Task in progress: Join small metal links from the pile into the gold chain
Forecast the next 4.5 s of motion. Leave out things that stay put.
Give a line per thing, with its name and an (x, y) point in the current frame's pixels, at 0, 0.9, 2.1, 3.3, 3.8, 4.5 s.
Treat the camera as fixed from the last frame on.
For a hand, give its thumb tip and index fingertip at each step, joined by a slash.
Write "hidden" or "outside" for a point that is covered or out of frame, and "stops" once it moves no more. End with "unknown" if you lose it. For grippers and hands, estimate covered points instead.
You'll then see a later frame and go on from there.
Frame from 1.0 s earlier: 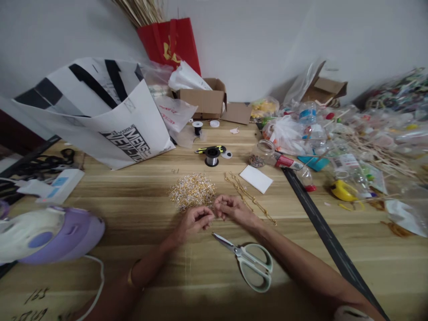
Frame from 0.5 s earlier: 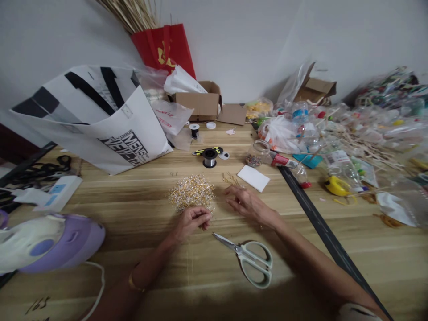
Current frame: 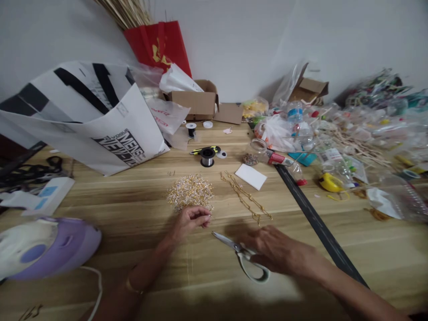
small beaded metal ring: (210, 214) (213, 221) (211, 222) (214, 229) (215, 225) (214, 223)
left hand: (212, 219)/(209, 218) (215, 218)/(214, 223) (212, 214)/(209, 223) (218, 221)/(215, 224) stops
right hand: (253, 255)/(242, 248) (219, 223)/(217, 225) (219, 225)/(218, 230) (214, 224)/(216, 228) (217, 216)/(219, 221) (216, 219)/(219, 224)

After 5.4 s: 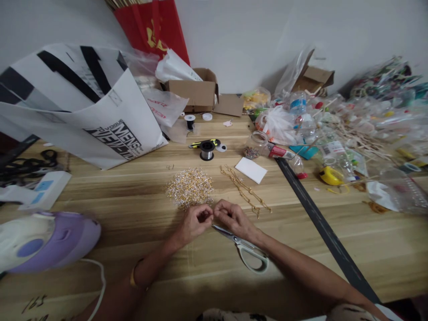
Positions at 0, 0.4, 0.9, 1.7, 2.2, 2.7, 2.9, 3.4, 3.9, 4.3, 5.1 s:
white-handled scissors: (243, 247) (243, 247) (243, 247) (243, 247) (241, 249) (237, 249) (235, 250) (238, 245) (239, 244) (236, 242) (232, 236)
small beaded metal ring: (213, 217) (213, 216) (212, 216) (209, 211) (209, 211) (208, 209) stops
left hand: (212, 219)/(213, 220) (212, 214)/(212, 218) (212, 216)/(211, 219) (213, 212)/(209, 216) (213, 212)/(209, 214) (211, 211)/(209, 211) (211, 210)/(209, 211) (211, 209)/(209, 210) (210, 208)/(209, 209) (210, 209)/(209, 208) (211, 211)/(210, 209)
right hand: (216, 213)/(217, 218) (215, 213)/(216, 216) (216, 216)/(217, 222) (239, 213)/(232, 206) (251, 253)/(236, 237) unknown

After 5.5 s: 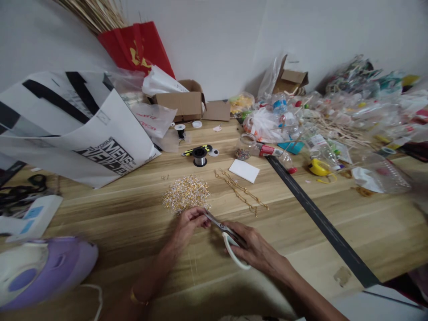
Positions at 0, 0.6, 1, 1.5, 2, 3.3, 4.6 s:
white-handled scissors: (229, 236) (228, 235) (229, 236) (229, 236) (229, 236) hidden (249, 250)
left hand: (210, 217)/(209, 217) (211, 218)/(210, 218) (211, 218)/(210, 218) (211, 219)/(210, 217) (211, 219)/(210, 217) (212, 222)/(204, 197) (210, 217)/(208, 210)

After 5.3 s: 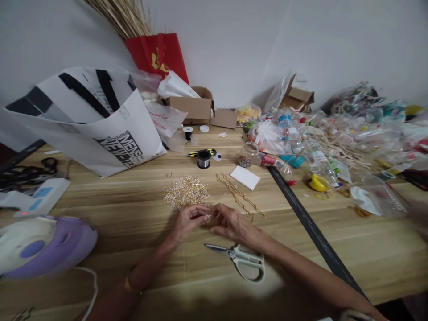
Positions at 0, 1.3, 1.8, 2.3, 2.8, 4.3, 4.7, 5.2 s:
small beaded metal ring: (209, 217) (209, 219) (210, 219) (209, 218) (209, 218) (203, 225) (204, 229) (204, 229)
left hand: (211, 218)/(208, 212) (209, 221)/(214, 207) (209, 221)/(207, 224) (209, 220)/(207, 223) (209, 220)/(206, 220) (200, 226)/(200, 230) (198, 226)/(198, 230) (192, 227)/(194, 231)
right hand: (214, 230)/(214, 218) (212, 221)/(208, 219) (210, 223)/(208, 221) (209, 222)/(207, 220) (209, 220)/(208, 219) (209, 227)/(202, 229) (210, 224)/(206, 225) (220, 202)/(217, 203)

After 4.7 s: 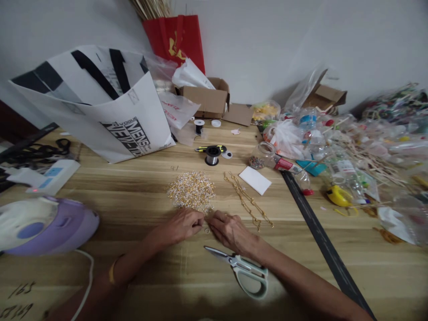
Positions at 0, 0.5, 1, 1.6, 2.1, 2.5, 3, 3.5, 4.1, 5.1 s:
left hand: (199, 227)/(199, 231) (193, 227)/(194, 231) (193, 224)/(191, 229) (202, 215)/(202, 220) (204, 211)/(205, 215) (206, 207)/(211, 202) (214, 203)/(209, 212) (217, 208)/(212, 217) (209, 201)/(207, 209) (204, 201)/(202, 206)
right hand: (212, 227)/(208, 227) (226, 204)/(222, 204) (228, 197)/(225, 199) (226, 197)/(226, 199) (229, 199)/(225, 200) (219, 209)/(218, 210) (212, 214)/(213, 218) (216, 210)/(209, 207) (223, 200)/(223, 206) (222, 208)/(222, 204)

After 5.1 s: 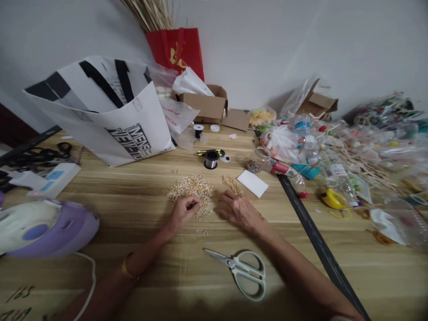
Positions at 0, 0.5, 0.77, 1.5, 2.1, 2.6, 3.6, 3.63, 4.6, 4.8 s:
small beaded metal ring: (205, 233) (205, 233) (205, 233) (205, 233) (205, 233) (205, 232) (205, 215) stops
left hand: (203, 204)/(201, 209) (207, 214)/(208, 218) (208, 214)/(208, 218) (208, 213)/(208, 216) (207, 215)/(207, 217) (205, 230)/(207, 234) (208, 214)/(206, 212) (208, 214)/(206, 212) (209, 217)/(209, 215) (209, 217)/(209, 215)
right hand: (220, 211)/(221, 206) (211, 218)/(210, 217) (214, 216)/(211, 217) (214, 216)/(212, 217) (213, 217)/(213, 219) stops

